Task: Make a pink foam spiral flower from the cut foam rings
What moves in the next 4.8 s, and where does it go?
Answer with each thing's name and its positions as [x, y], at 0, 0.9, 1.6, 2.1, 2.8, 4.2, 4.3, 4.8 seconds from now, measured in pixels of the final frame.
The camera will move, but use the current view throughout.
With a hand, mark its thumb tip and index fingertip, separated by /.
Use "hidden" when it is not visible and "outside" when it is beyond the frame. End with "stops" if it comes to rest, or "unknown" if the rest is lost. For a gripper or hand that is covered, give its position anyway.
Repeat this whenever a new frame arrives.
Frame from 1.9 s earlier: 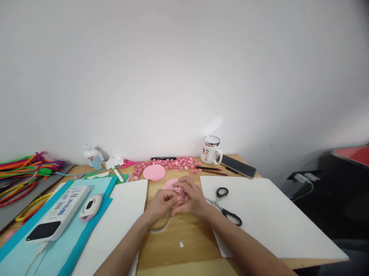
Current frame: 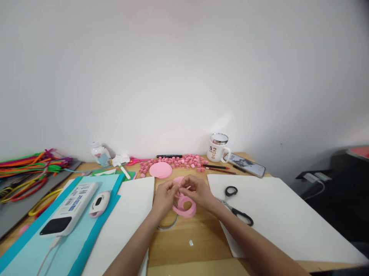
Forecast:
right hand: [181, 190]/[183, 189] [189, 182]/[188, 180] stops

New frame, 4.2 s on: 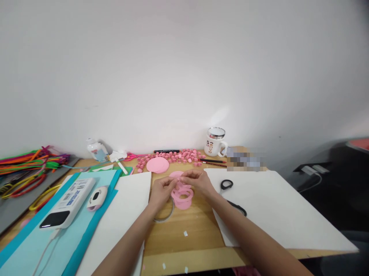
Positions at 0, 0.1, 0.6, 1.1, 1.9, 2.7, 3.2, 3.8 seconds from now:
pink foam spiral: [183, 195] [182, 195] [183, 195] [182, 194] [182, 191] [180, 192] [178, 186] [177, 190]
left hand: [180, 180]/[179, 187] [179, 179]/[180, 186] [179, 180]/[181, 185] [179, 179]/[180, 186] [176, 178]/[178, 183] [183, 183]/[182, 191] [180, 179]/[181, 175] [180, 180]/[181, 188]
right hand: [182, 180]/[182, 178] [183, 179]/[181, 177] [183, 179]/[183, 176] [182, 179]/[180, 176] [184, 176]/[183, 174] [186, 173]/[188, 172] [183, 176]/[182, 173] [180, 182]/[183, 177]

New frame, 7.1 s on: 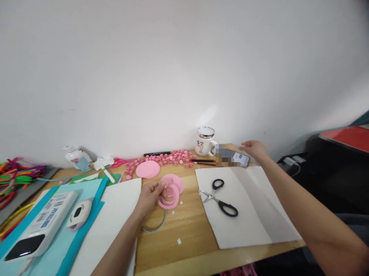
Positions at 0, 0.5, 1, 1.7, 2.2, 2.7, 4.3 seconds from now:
right hand: [239, 150]/[242, 149] [240, 157]/[242, 155] [243, 153]/[239, 150] [238, 158]/[225, 151] [234, 156]/[222, 150] unknown

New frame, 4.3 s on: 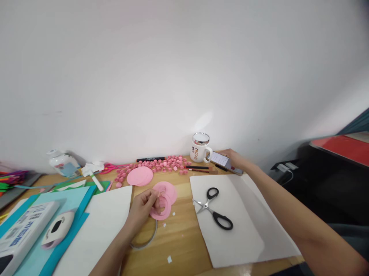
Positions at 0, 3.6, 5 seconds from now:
black smartphone: [224, 163] [219, 173] [219, 173]

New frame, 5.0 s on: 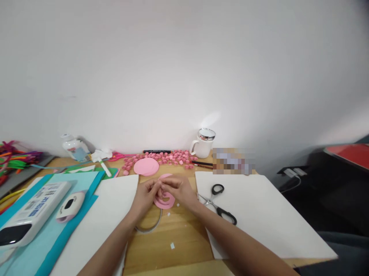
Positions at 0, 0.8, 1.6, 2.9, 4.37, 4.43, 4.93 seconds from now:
pink foam spiral: [164, 197] [170, 195] [167, 197] [167, 196] [166, 194] [166, 194] [156, 195]
left hand: [165, 181]/[163, 194] [169, 185]/[169, 193] [166, 185]/[167, 193] [166, 184]/[167, 193] [166, 184]/[167, 192] [166, 184]/[168, 192] [147, 175]/[152, 176]
right hand: [164, 186]/[159, 188] [172, 181]/[169, 178] [170, 184]/[171, 181] [171, 181]/[170, 180] [171, 181]/[171, 179] [171, 181]/[172, 180] [155, 219]/[141, 214]

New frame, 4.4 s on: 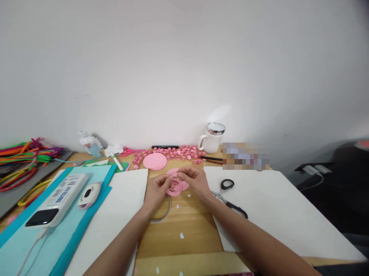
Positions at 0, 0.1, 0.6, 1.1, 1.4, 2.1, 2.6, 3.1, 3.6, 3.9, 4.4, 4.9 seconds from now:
pink foam spiral: [175, 186] [175, 186] [165, 187] [163, 196] [158, 198] [172, 183] [173, 184] [174, 186] [174, 186] [173, 186] [175, 187] [175, 188]
left hand: [175, 176]/[176, 184] [174, 176]/[176, 185] [156, 168]/[160, 169] [154, 168]/[157, 167] [155, 168]/[158, 167] [169, 174]/[171, 182] [172, 176]/[174, 186] stops
right hand: [179, 174]/[179, 173] [179, 175]/[180, 173] [164, 209]/[151, 204] [158, 221]/[145, 215] [159, 216]/[149, 210] [181, 172]/[179, 168] [181, 172]/[180, 169] [179, 175]/[179, 172] [178, 175]/[178, 173] stops

